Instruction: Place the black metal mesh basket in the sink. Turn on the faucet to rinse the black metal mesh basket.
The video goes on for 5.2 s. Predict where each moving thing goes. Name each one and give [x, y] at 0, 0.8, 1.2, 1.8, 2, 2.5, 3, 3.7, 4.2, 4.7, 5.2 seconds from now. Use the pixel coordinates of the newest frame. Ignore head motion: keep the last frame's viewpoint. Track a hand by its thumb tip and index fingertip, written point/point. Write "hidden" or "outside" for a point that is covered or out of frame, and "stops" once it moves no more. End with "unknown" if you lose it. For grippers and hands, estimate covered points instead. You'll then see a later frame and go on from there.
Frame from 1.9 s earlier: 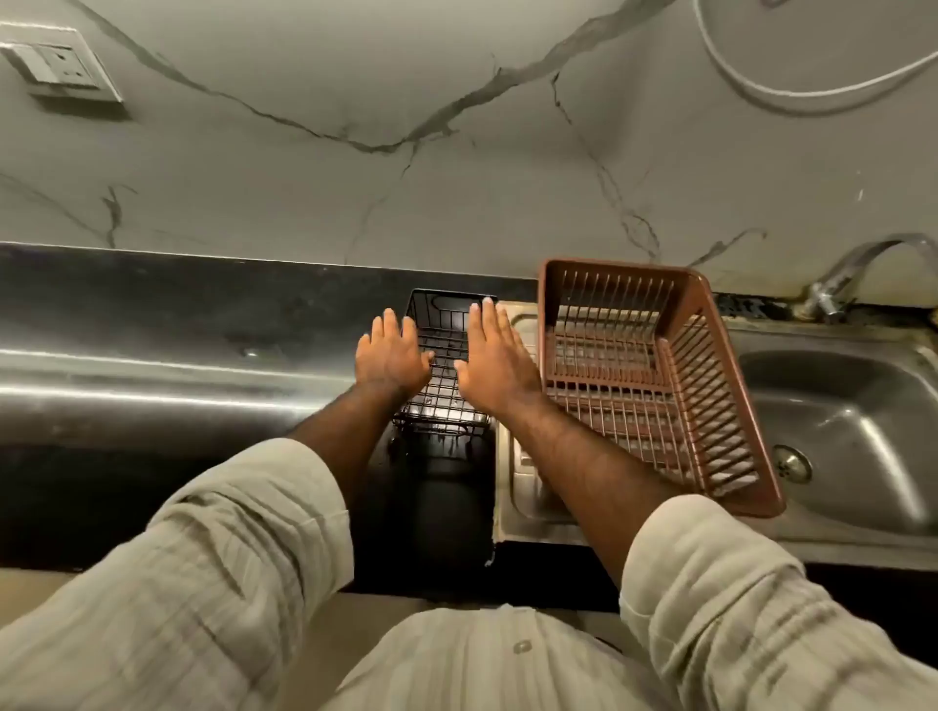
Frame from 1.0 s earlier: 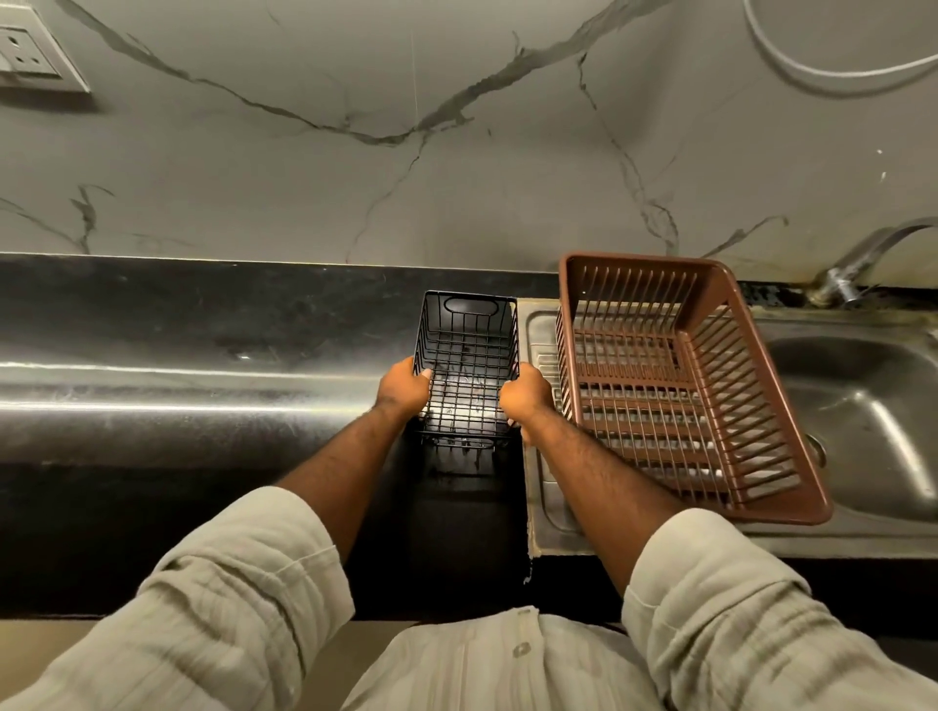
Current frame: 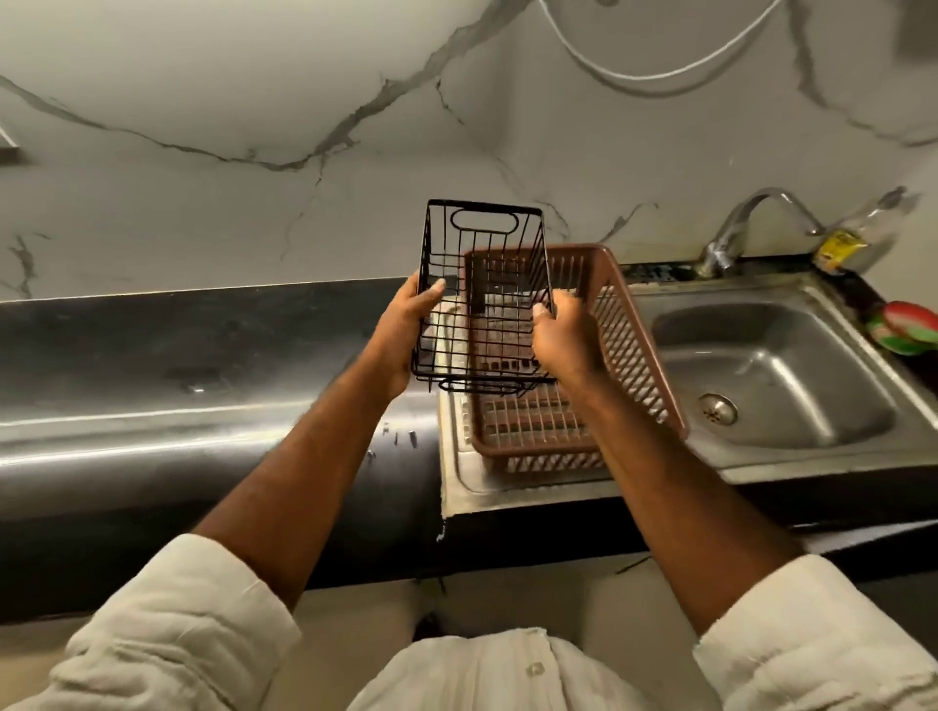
black wire mesh basket: [484, 299] [772, 341] [783, 326] [767, 331] [767, 332] [778, 319] [768, 321] [755, 337] [762, 336] [758, 342] [760, 334]
left hand: [442, 292]/[454, 289] [734, 319]/[719, 334] [745, 316]/[739, 323] [743, 319]/[736, 329] [744, 323]/[746, 329] [744, 323]/[730, 314] [744, 325]/[705, 305] [734, 338]/[725, 324] [726, 339]/[728, 327] [714, 323]/[694, 324] [742, 322]/[699, 285]
right hand: [542, 300]/[551, 287] [806, 346]/[791, 354] [818, 329]/[811, 343] [779, 325]/[784, 344] [765, 302]/[759, 297] [741, 274]/[750, 249] [731, 276]/[721, 251] [750, 290]/[734, 285] [735, 284]/[733, 283] [736, 302]/[728, 292] [744, 307]/[734, 299]

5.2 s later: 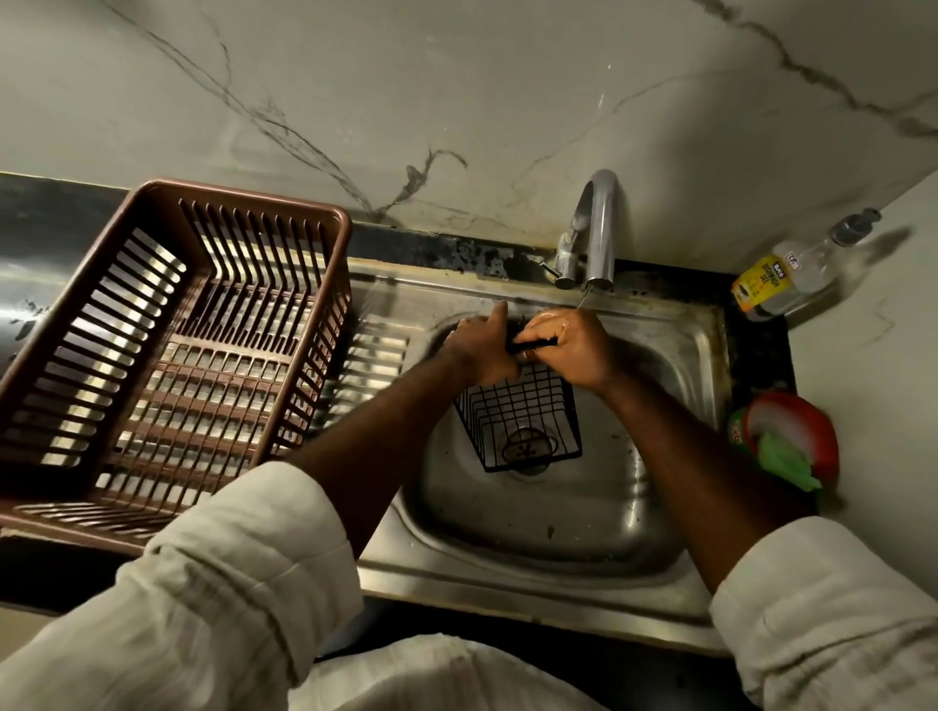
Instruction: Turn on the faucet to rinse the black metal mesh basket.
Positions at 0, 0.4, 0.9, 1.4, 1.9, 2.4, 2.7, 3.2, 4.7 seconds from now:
black wire mesh basket: [517, 403] [533, 393] [544, 392] [559, 395] [564, 383] [570, 376] [563, 380] [562, 400] [572, 427]
left hand: [518, 374]/[498, 300] [545, 371]/[514, 330] [546, 375]/[530, 319] [547, 368]/[551, 317] [559, 366]/[567, 301] [575, 339]/[582, 298] [587, 328]/[602, 289] [546, 353]/[544, 318] [549, 395]/[565, 344]
right hand: [522, 355]/[510, 339] [558, 351]/[528, 343] [580, 356]/[554, 304] [579, 359]/[558, 305] [603, 343]/[599, 304] [616, 360]/[620, 309] [608, 369]/[615, 322] [601, 345]/[575, 311] [557, 315]/[552, 313]

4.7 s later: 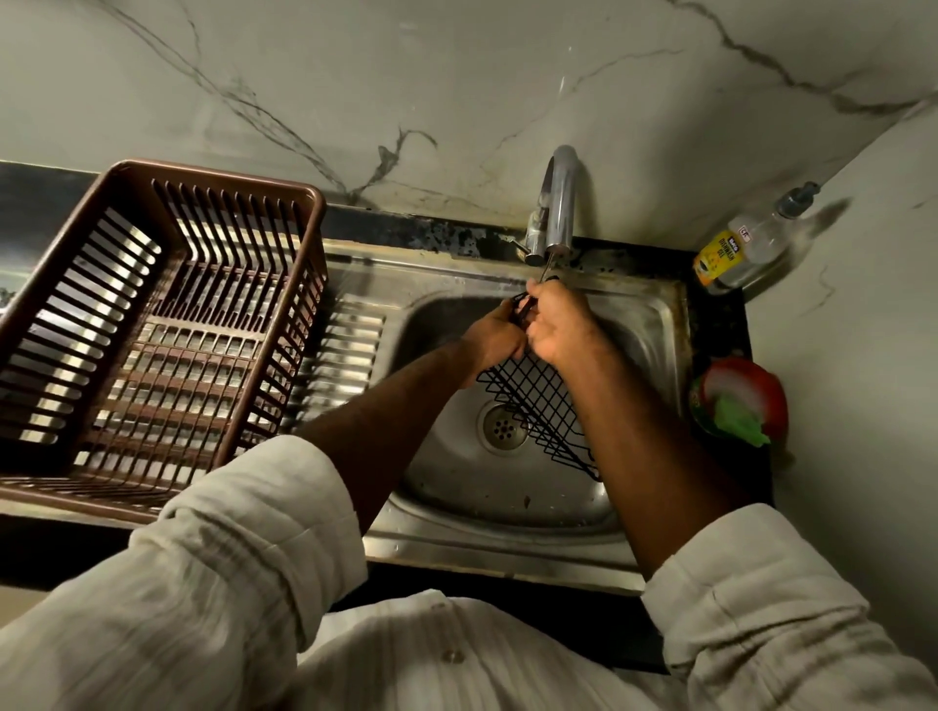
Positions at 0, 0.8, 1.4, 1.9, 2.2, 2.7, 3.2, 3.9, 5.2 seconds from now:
black wire mesh basket: [539, 393] [537, 389] [532, 351] [531, 367] [531, 355] [513, 348] [504, 361] [510, 359] [518, 368]
left hand: [516, 361]/[532, 315] [525, 339]/[532, 302] [560, 295]/[553, 275] [545, 364]/[555, 291] [577, 296]/[562, 261] [533, 291]/[515, 283] [529, 333]/[500, 281] [520, 343]/[485, 282] [487, 287]/[484, 305]
right hand: [524, 287]/[519, 285] [539, 290]/[528, 285] [588, 292]/[573, 281] [583, 304]/[563, 292] [592, 303]/[575, 292] [542, 281]/[530, 278] [508, 290]/[485, 306] [555, 273]/[567, 302] [513, 243]/[486, 294]

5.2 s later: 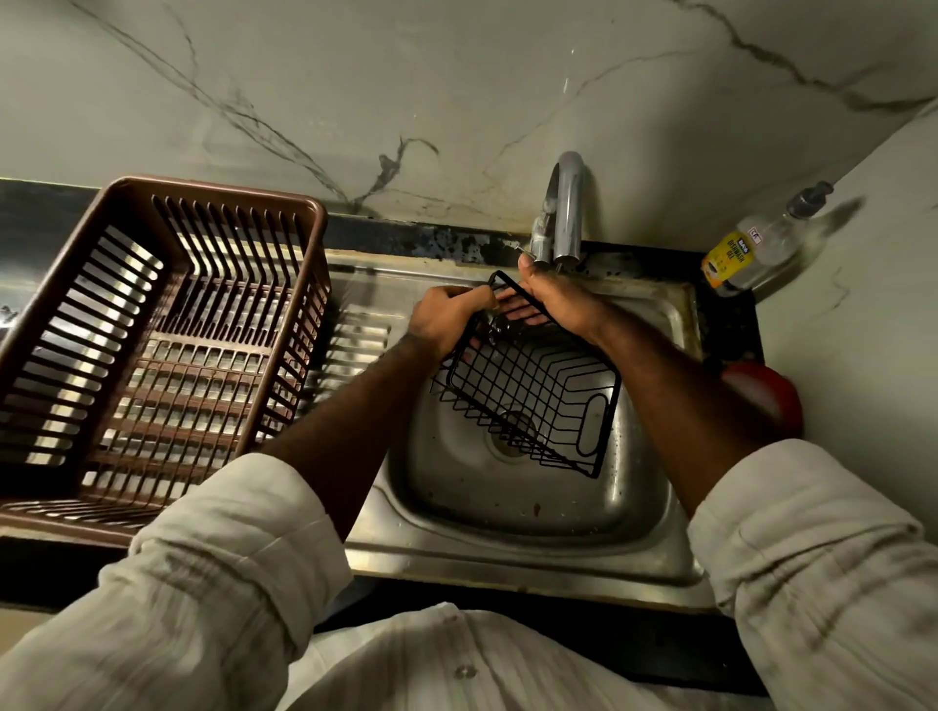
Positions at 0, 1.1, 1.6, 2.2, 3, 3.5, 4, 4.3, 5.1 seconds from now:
black wire mesh basket: [528, 378] [510, 356] [529, 365] [534, 357] [532, 360] [552, 377] [575, 378] [581, 375] [564, 395]
left hand: [494, 298]/[491, 315] [437, 282]/[440, 296] [445, 296]/[463, 324] [430, 315]/[455, 334] [436, 357]/[447, 365] [506, 360]/[515, 316] [566, 350]/[574, 297] [545, 342]/[569, 302] [542, 282]/[552, 269]
right hand: [520, 252]/[493, 303] [553, 323]/[542, 318] [519, 280]/[544, 321] [567, 302]/[566, 295] [613, 346]/[622, 353] [620, 292]/[616, 304] [649, 283]/[640, 300] [636, 276]/[631, 292] [638, 315]/[616, 297]

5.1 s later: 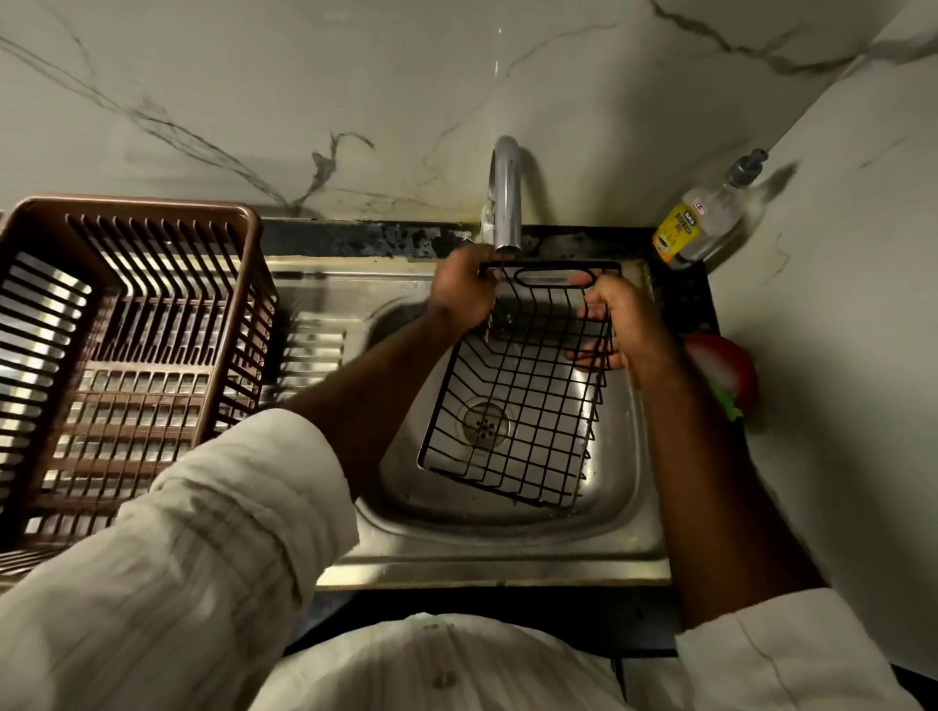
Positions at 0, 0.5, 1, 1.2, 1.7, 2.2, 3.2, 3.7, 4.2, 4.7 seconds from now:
black wire mesh basket: [525, 386] [545, 400] [513, 399] [503, 398] [502, 402] [487, 400] [493, 388] [492, 395] [503, 383] [490, 386]
left hand: [492, 273]/[501, 259] [503, 255]/[536, 278] [475, 263]/[484, 279] [447, 274]/[488, 306] [432, 278]/[472, 306] [422, 274]/[462, 306] [412, 269]/[441, 303] [424, 262]/[452, 304] [414, 272]/[444, 295] [407, 272]/[431, 292]
right hand: [588, 298]/[566, 282] [597, 319]/[565, 315] [562, 305]/[531, 326] [543, 297]/[514, 323] [508, 293]/[483, 282] [473, 295]/[459, 275] [472, 290]/[472, 277] [470, 291]/[470, 283] [481, 269]/[475, 261] [490, 288]/[469, 265]

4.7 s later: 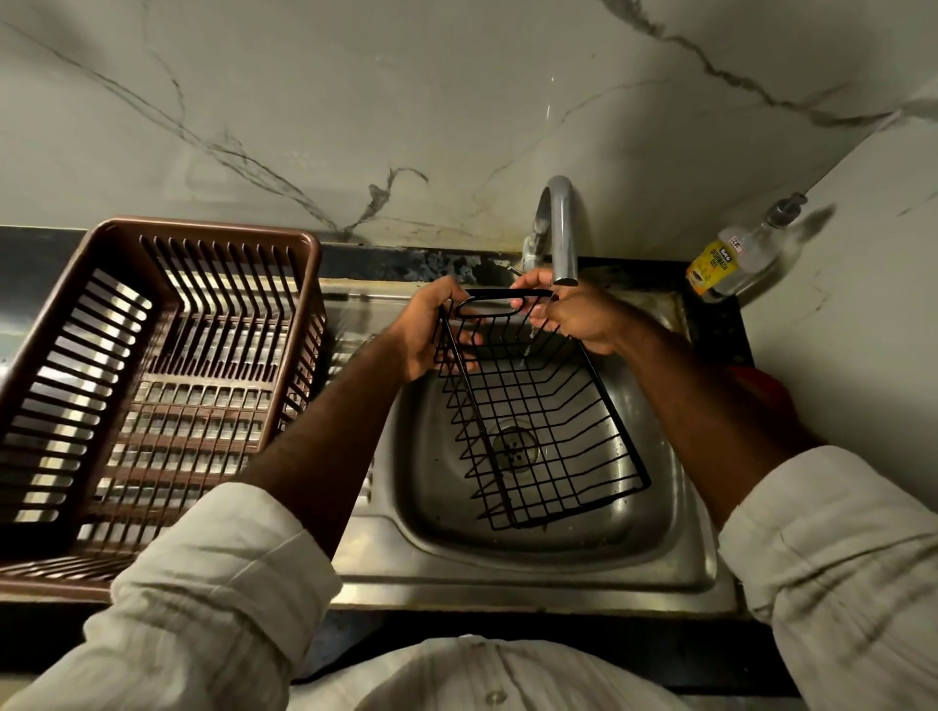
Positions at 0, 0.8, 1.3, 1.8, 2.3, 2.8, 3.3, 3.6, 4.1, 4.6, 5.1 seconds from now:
black wire mesh basket: [535, 410] [521, 395] [511, 369] [509, 364] [493, 339] [493, 337] [495, 350] [493, 348] [500, 338] [519, 357] [514, 361]
left hand: [463, 298]/[481, 318] [457, 279]/[464, 294] [445, 267]/[445, 279] [439, 264]/[444, 274] [415, 240]/[427, 251] [412, 236]/[420, 247] [419, 253]/[431, 264] [425, 248]/[421, 260] [406, 269]/[432, 286] [456, 296]/[422, 313] [524, 290]/[542, 310]
right hand: [536, 316]/[516, 293] [538, 332]/[527, 275] [520, 322]/[509, 324] [545, 343]/[515, 343] [521, 306]/[492, 321] [521, 320]/[500, 317] [534, 338]/[508, 329] [535, 340]/[509, 330] [519, 305]/[510, 305] [541, 325]/[537, 322] [521, 312]/[519, 303]

